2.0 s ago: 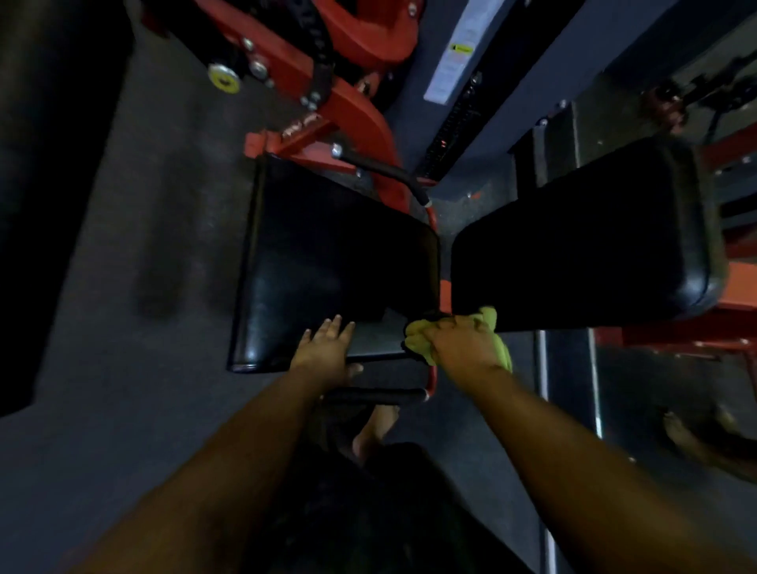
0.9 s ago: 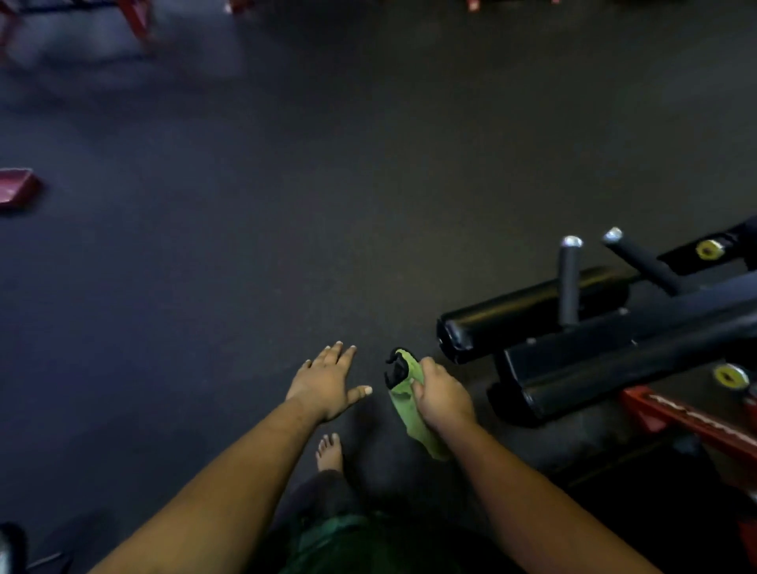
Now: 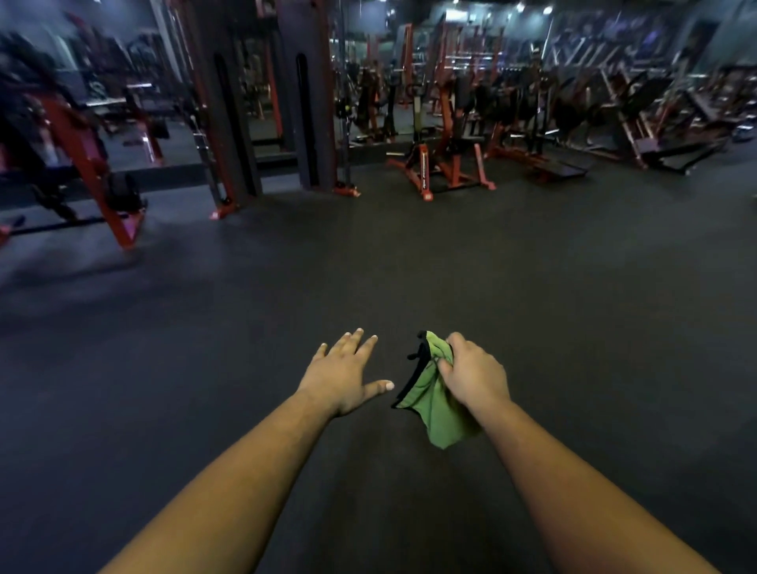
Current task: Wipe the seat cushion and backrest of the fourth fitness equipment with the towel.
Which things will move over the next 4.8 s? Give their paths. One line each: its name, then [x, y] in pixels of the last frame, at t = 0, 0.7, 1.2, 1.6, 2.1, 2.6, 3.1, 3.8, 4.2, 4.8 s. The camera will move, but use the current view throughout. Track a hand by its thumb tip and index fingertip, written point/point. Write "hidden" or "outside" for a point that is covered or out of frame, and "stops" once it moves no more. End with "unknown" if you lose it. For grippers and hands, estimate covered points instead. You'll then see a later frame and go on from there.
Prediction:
green and dark gray towel: [434, 393] [410, 231] [431, 189] [439, 165] [452, 146] [470, 135] [473, 128] [489, 119] stops
left hand: [392, 373]/[372, 323] [379, 209]/[372, 187] [410, 171]/[404, 155] [421, 154]/[416, 142] [437, 136]/[435, 126] [458, 127]/[455, 119] [460, 122]/[457, 116] [478, 117]/[474, 117] [482, 121]/[481, 123] [485, 111]/[488, 110]
right hand: [440, 351]/[447, 345] [417, 208]/[422, 206] [435, 170]/[438, 169] [441, 150]/[444, 149] [455, 136]/[459, 135] [471, 126]/[474, 125] [476, 122]/[479, 121] [490, 116]/[491, 114] stops

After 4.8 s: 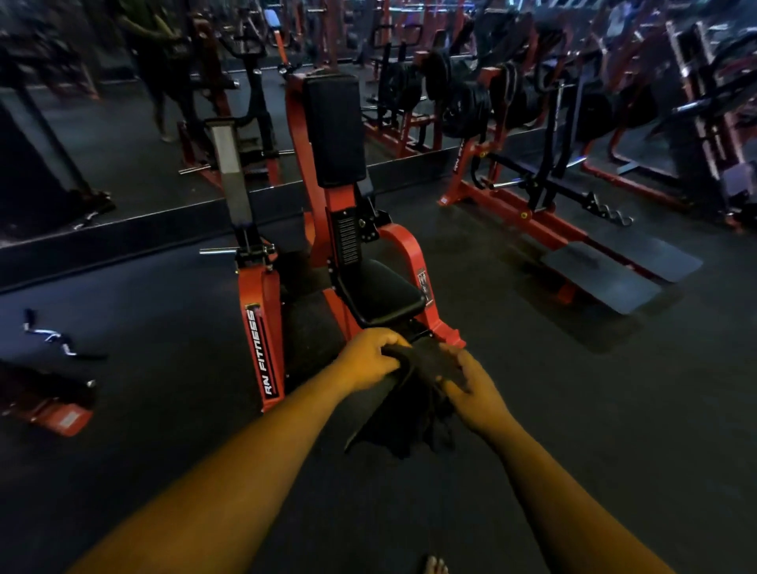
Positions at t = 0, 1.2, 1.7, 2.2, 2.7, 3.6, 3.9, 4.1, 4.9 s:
green and dark gray towel: [408, 400] [386, 272] [387, 269] [396, 260] [402, 257] [403, 241] [414, 212] [399, 218] [391, 282]
left hand: [393, 361]/[407, 354] [347, 242]/[339, 250] [368, 241]/[371, 248] [398, 243]/[391, 233] [401, 229]/[400, 218] [375, 216]/[376, 211] [384, 167]/[388, 159] [374, 182]/[374, 183] [368, 286]/[368, 268]
right hand: [436, 380]/[434, 349] [426, 261]/[426, 265] [403, 238]/[398, 235] [397, 227]/[403, 226] [403, 213]/[409, 217] [428, 212]/[433, 206] [423, 208]/[419, 193] [415, 200]/[409, 199] [417, 280]/[408, 268]

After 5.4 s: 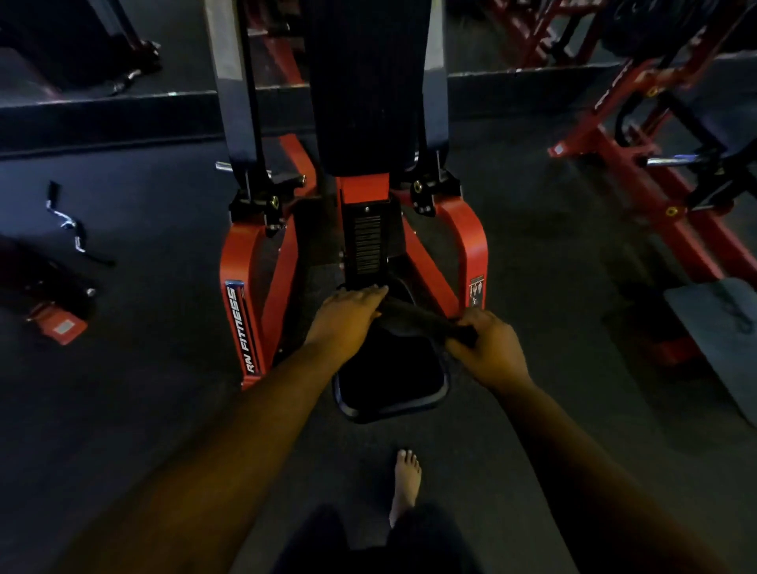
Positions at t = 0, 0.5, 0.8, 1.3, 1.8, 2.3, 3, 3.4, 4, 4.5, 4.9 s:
green and dark gray towel: [416, 320] [417, 350] [421, 357] [408, 324] [375, 293] [383, 323] [413, 340] [419, 381] [408, 354] [387, 165] outside
left hand: [376, 309]/[385, 282] [356, 352]/[343, 332] [360, 347]/[345, 328] [362, 348]/[346, 329] [359, 349]/[339, 330] [355, 393]/[339, 377] [351, 373]/[345, 351] [345, 364]/[348, 341] [342, 348]/[343, 307] [321, 161]/[332, 110] outside
right hand: [450, 347]/[458, 334] [385, 372]/[389, 335] [400, 361]/[417, 335] [390, 332]/[402, 306] [353, 306]/[351, 284] [359, 342]/[352, 313] [386, 353]/[402, 326] [390, 386]/[414, 361] [402, 348]/[417, 328] [394, 163]/[416, 136] outside

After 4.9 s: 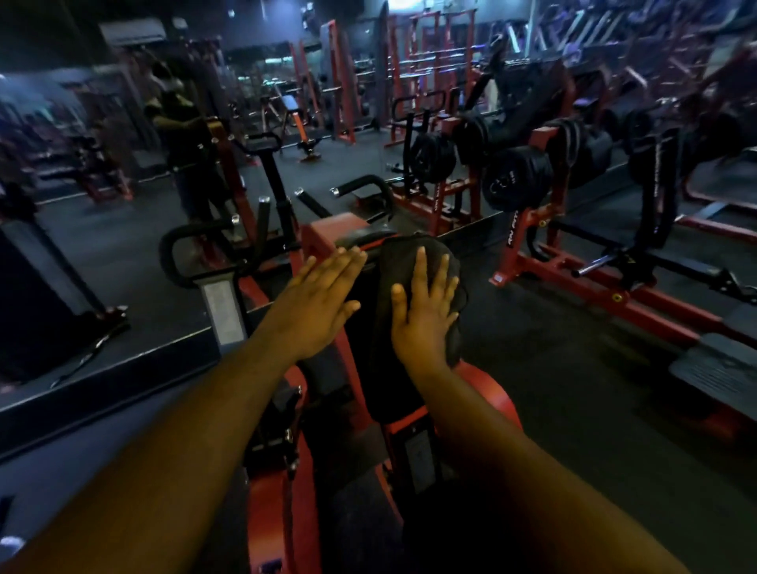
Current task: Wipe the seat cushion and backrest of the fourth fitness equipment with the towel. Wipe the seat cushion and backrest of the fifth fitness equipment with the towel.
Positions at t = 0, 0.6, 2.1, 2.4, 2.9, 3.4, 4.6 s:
green and dark gray towel: [420, 290] [416, 306] [441, 300] [439, 381] [360, 453] [310, 534] hidden
left hand: [355, 303]/[356, 256] [344, 296]/[362, 255] [359, 308]/[371, 256] [361, 310]/[372, 258] [343, 346]/[334, 281] [234, 539]/[213, 467] unknown
right hand: [397, 285]/[420, 252] [398, 287]/[435, 272] [427, 265]/[448, 245] [433, 352]/[451, 362] [379, 413]/[383, 401] [327, 514]/[330, 494] unknown

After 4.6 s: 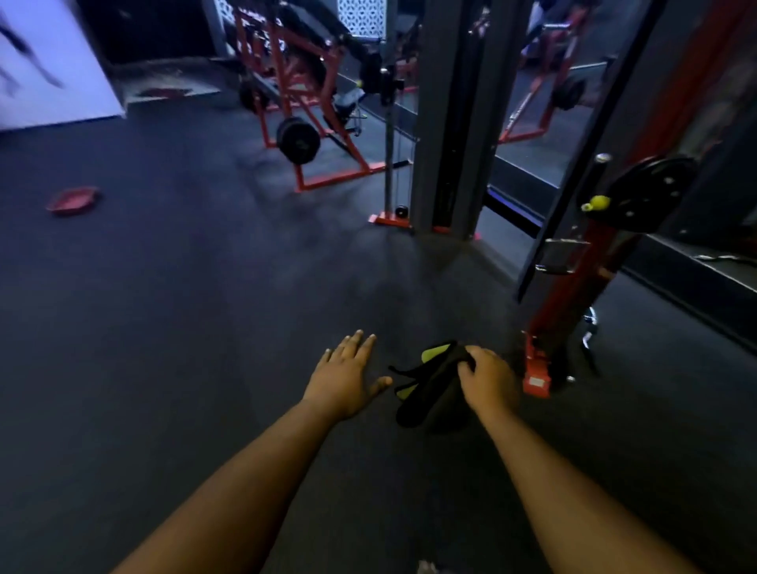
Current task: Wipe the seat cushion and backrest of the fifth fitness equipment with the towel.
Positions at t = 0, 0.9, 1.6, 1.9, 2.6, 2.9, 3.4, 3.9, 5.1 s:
green and dark gray towel: [433, 386] [319, 208] [298, 140] [299, 119] [313, 89] [330, 86] [363, 77] [392, 72] [418, 60]
left hand: [391, 375]/[371, 329] [277, 195]/[263, 175] [270, 126]/[263, 113] [275, 106]/[268, 94] [297, 79]/[296, 71] [316, 73]/[316, 67] [352, 68]/[355, 67] [383, 68]/[388, 65] [409, 63]/[403, 62]
right hand: [465, 361]/[464, 349] [325, 185]/[324, 181] [304, 124]/[303, 122] [305, 105]/[304, 104] [321, 79]/[322, 80] [338, 76]/[338, 77] [371, 71]/[372, 70] [400, 64]/[402, 64] [422, 55]/[419, 55]

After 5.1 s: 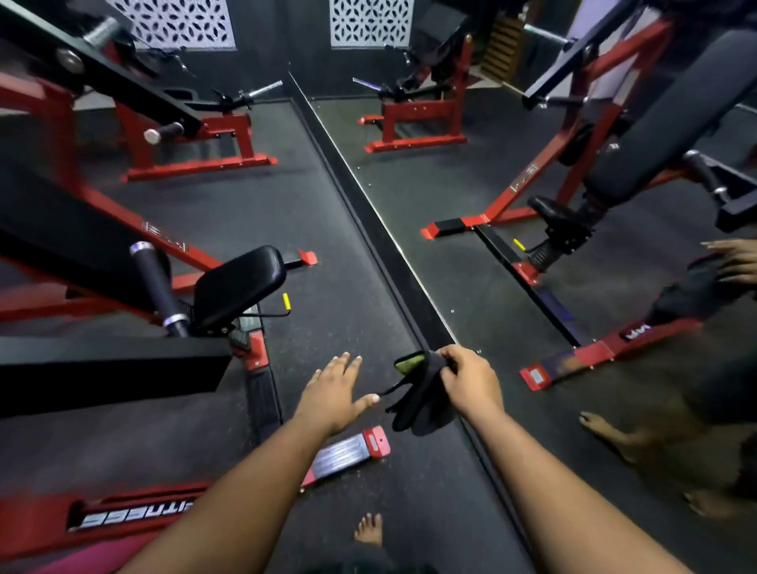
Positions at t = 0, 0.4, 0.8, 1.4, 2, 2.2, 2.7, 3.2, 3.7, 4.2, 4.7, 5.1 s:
green and dark gray towel: [422, 393] [408, 282] [380, 227] [283, 183] [209, 164] [212, 179] [233, 162] [227, 164] [239, 170] [222, 127] [229, 134] [203, 98]
left hand: [377, 389]/[358, 349] [388, 270]/[384, 264] [357, 194]/[360, 193] [265, 141]/[264, 145] [157, 132]/[161, 135] [163, 156]/[171, 164] [209, 154]/[201, 157] [216, 161]/[208, 155] [207, 154]/[203, 142] [196, 140]/[193, 127] [172, 88]/[167, 75] [167, 86]/[148, 75]
right hand: [448, 365]/[435, 352] [432, 256]/[416, 246] [375, 206]/[373, 205] [289, 172]/[292, 174] [256, 166]/[253, 162] [229, 162]/[228, 160] [213, 151]/[209, 150] [214, 151]/[212, 148] [238, 168]/[226, 172] [186, 88]/[189, 78] [214, 125]/[195, 121] [188, 64]/[171, 73]

